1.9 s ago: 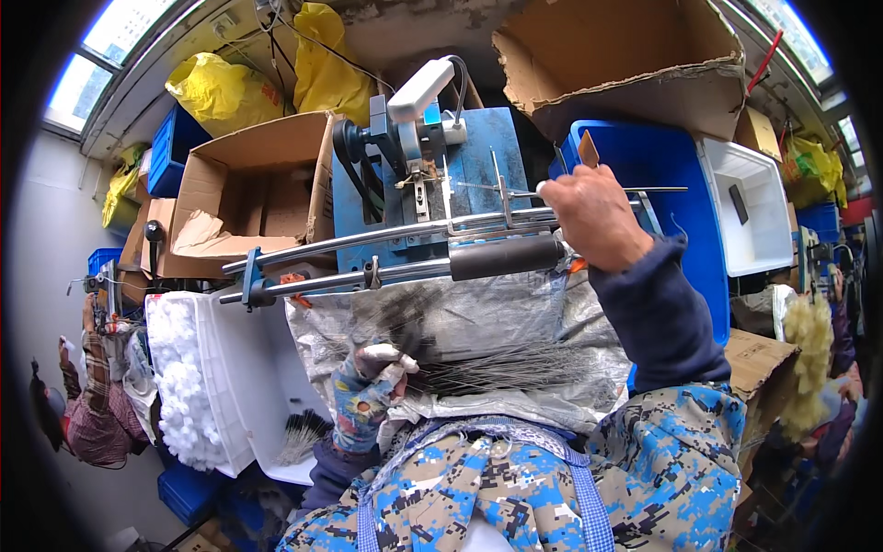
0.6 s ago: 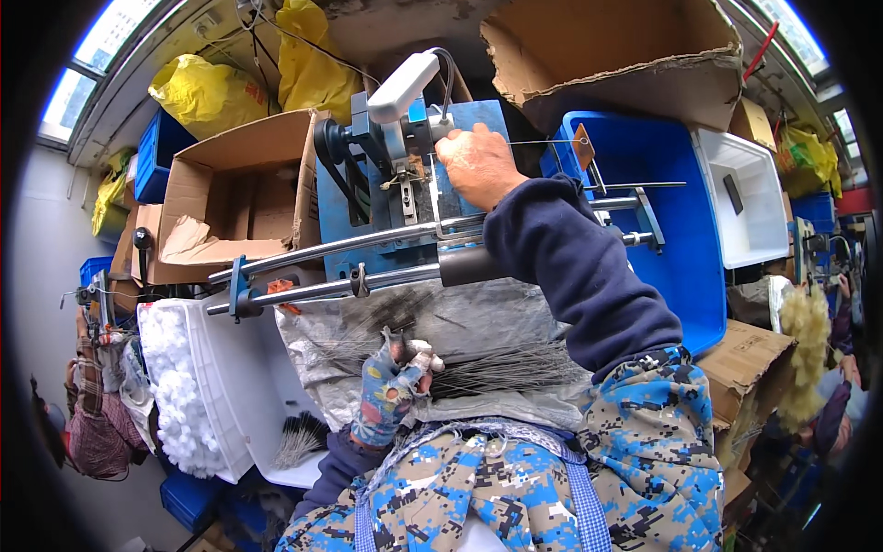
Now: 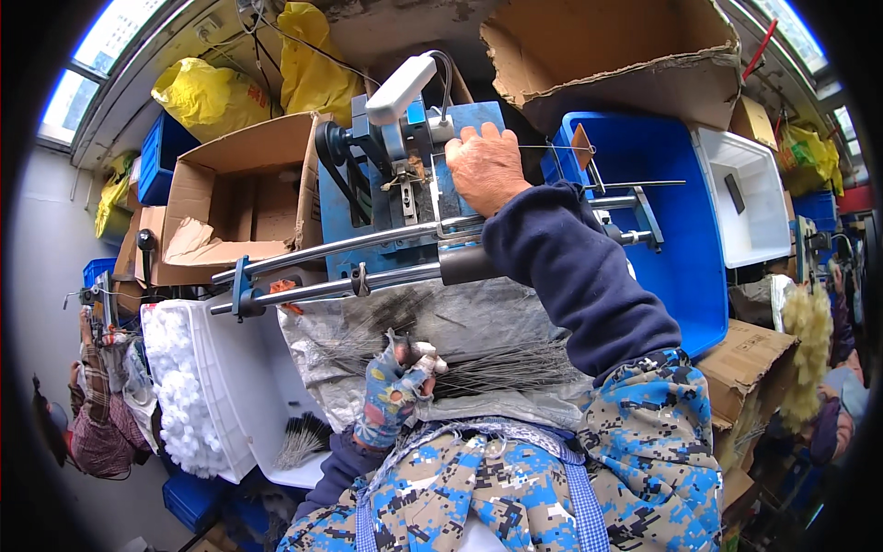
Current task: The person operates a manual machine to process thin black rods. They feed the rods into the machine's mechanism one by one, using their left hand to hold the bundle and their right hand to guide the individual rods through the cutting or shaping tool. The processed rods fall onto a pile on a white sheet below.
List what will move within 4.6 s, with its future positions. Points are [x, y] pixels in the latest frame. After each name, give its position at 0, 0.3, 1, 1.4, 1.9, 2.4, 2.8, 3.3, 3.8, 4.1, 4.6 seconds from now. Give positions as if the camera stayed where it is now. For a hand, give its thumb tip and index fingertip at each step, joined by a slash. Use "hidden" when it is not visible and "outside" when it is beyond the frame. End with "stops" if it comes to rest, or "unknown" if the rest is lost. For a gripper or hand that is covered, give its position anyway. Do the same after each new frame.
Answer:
sliding metal carriage with black grip: [494, 259] [494, 259] [489, 260] [478, 261] [460, 266] [494, 261] stops
thin wire brush rod: [499, 148] [500, 149] [491, 146] [481, 146] [465, 148] [504, 143] [476, 338] hidden hidden hidden hidden
thin wire brush rod: hidden hidden hidden hidden hidden hidden [459, 367] [523, 207] [497, 146] stops
left hand: [427, 360]/[429, 350] [427, 360]/[429, 350] [420, 361]/[423, 350] [435, 364]/[437, 351] [419, 361]/[422, 350] [435, 370]/[440, 353] [462, 394]/[474, 380] [367, 340]/[349, 312] [371, 340]/[360, 321] [398, 344]/[398, 332] [406, 351]/[405, 340]
right hand: [462, 164]/[461, 157] [464, 163]/[463, 156] [477, 187]/[488, 155] [460, 197]/[477, 154] [447, 204]/[460, 157] [524, 153]/[518, 149] [482, 375]/[465, 351] [503, 210]/[491, 194] [458, 163]/[457, 157] stops

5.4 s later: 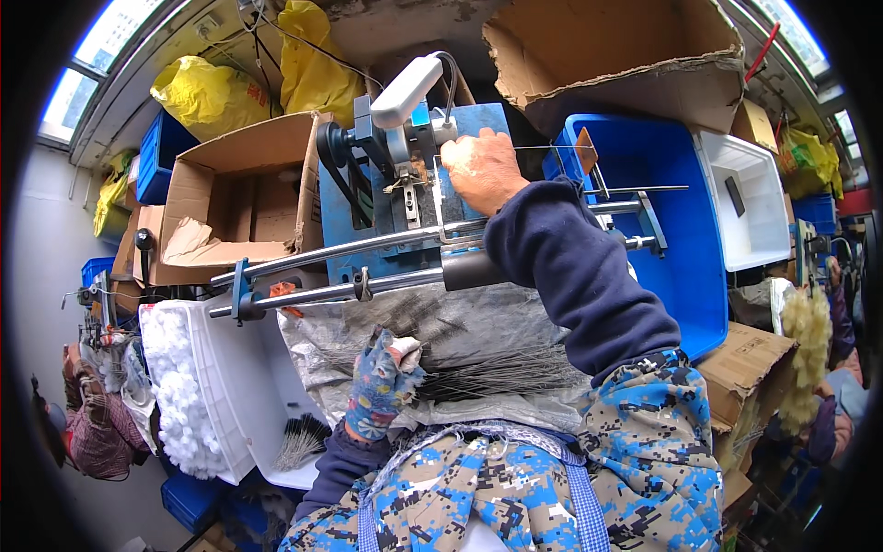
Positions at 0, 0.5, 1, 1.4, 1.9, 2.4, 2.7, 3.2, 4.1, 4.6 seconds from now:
sliding metal carriage with black grip: [497, 266] [497, 266] [496, 265] [458, 272] [493, 266] stops
thin wire brush rod: [499, 148] [497, 147] [496, 147] [466, 152] [492, 149] [548, 236] [460, 365] hidden hidden hidden
thin wire brush rod: hidden hidden hidden hidden hidden hidden [426, 377] [459, 296] [505, 151] [500, 146]
left hand: [413, 353]/[415, 344] [420, 356]/[421, 346] [431, 363]/[433, 351] [427, 364]/[429, 355] [407, 364]/[405, 356] [351, 371]/[345, 357] [431, 373]/[429, 354] [422, 364]/[423, 345] [380, 355]/[377, 328] [391, 356]/[397, 335]
right hand: [457, 169]/[455, 163] [455, 166]/[451, 164] [478, 199]/[495, 156] [437, 205]/[459, 156] [480, 196]/[493, 165] [547, 256]/[540, 253] [446, 365]/[434, 351] [472, 289]/[449, 287] [473, 164]/[470, 160] [471, 162]/[474, 146]

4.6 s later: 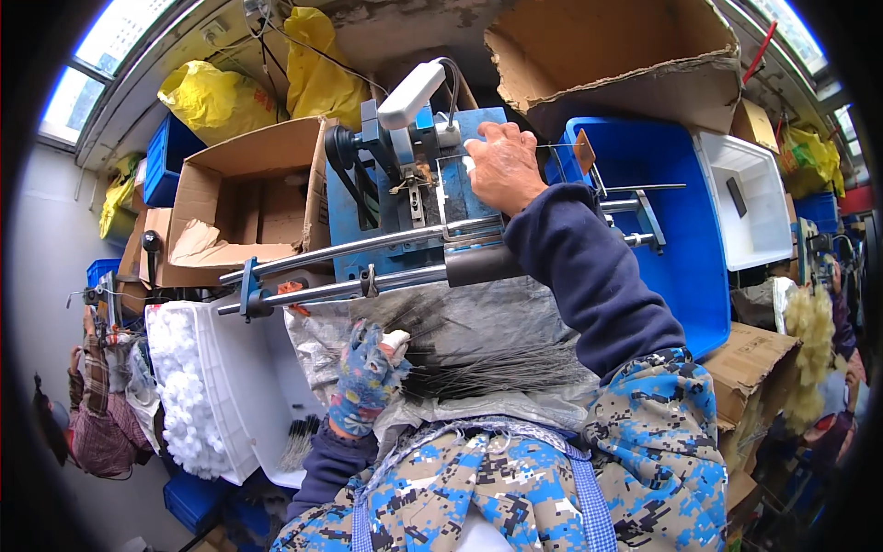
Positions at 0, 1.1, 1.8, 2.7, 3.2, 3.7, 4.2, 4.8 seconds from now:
sliding metal carriage with black grip: [499, 264] [490, 266] [494, 264] [494, 264] [494, 264] [494, 264] [490, 264] [450, 271]
thin wire brush rod: [498, 149] [486, 152] [468, 324] hidden hidden hidden hidden hidden
thin wire brush rod: hidden [392, 342] [393, 331] [500, 153] [497, 152] [495, 149] [489, 151] [455, 156]
left hand: [395, 355]/[400, 333] [383, 366]/[384, 344] [379, 345]/[376, 329] [365, 348]/[366, 332] [397, 359]/[397, 337] [409, 359]/[411, 342] [421, 360]/[422, 342] [403, 367]/[406, 347]
right hand: [471, 165]/[473, 149] [483, 202]/[491, 169] [460, 350]/[457, 319] [465, 165]/[462, 162] [459, 163]/[458, 160] [452, 164]/[449, 161] [476, 207]/[490, 165] [437, 214]/[453, 163]

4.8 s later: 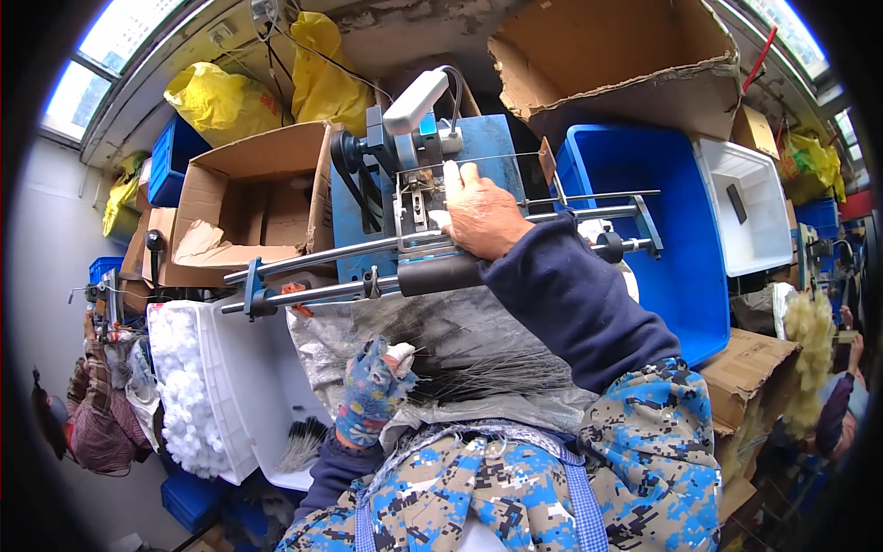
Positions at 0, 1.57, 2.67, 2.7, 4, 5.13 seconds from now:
sliding metal carriage with black grip: [453, 273] [499, 268] [499, 268] [499, 268] [498, 266] [480, 269]
thin wire brush rod: hidden [507, 156] [500, 155] [501, 155] [498, 156] [484, 158]
left hand: [405, 367]/[408, 348] [382, 350]/[373, 326] [408, 363]/[405, 334] [408, 361]/[406, 334] [420, 378]/[423, 350] [408, 372]/[409, 348]
right hand: [441, 218]/[457, 168] [464, 168]/[463, 166] [470, 170]/[463, 164] [471, 170]/[465, 164] [479, 198]/[500, 158] [472, 213]/[483, 176]

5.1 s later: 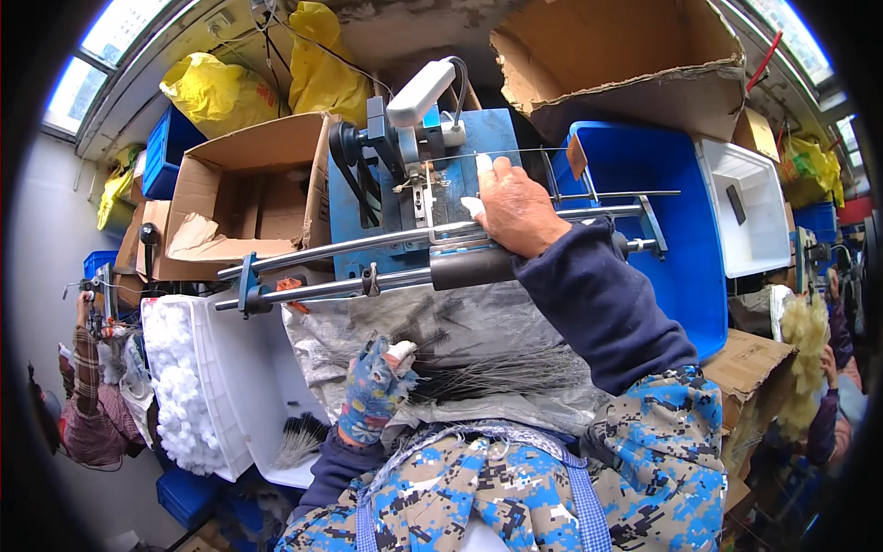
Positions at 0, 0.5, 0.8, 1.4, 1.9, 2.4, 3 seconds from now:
sliding metal carriage with black grip: [484, 266] [504, 264] stops
thin wire brush rod: [488, 152] [513, 149] [477, 326] hidden hidden hidden hidden
thin wire brush rod: hidden hidden [404, 333] [531, 160] [511, 153] stops
left hand: [407, 370]/[407, 346] [399, 369]/[397, 339] [402, 357]/[396, 332] [395, 345]/[377, 311] [390, 346]/[379, 322] [393, 355]/[387, 331] [389, 361]/[392, 333]
right hand: [475, 208]/[487, 170] [535, 166]/[529, 165] [468, 341]/[456, 323] [488, 164]/[481, 158] [472, 167]/[467, 160] [471, 167]/[467, 160] [481, 182]/[492, 155]

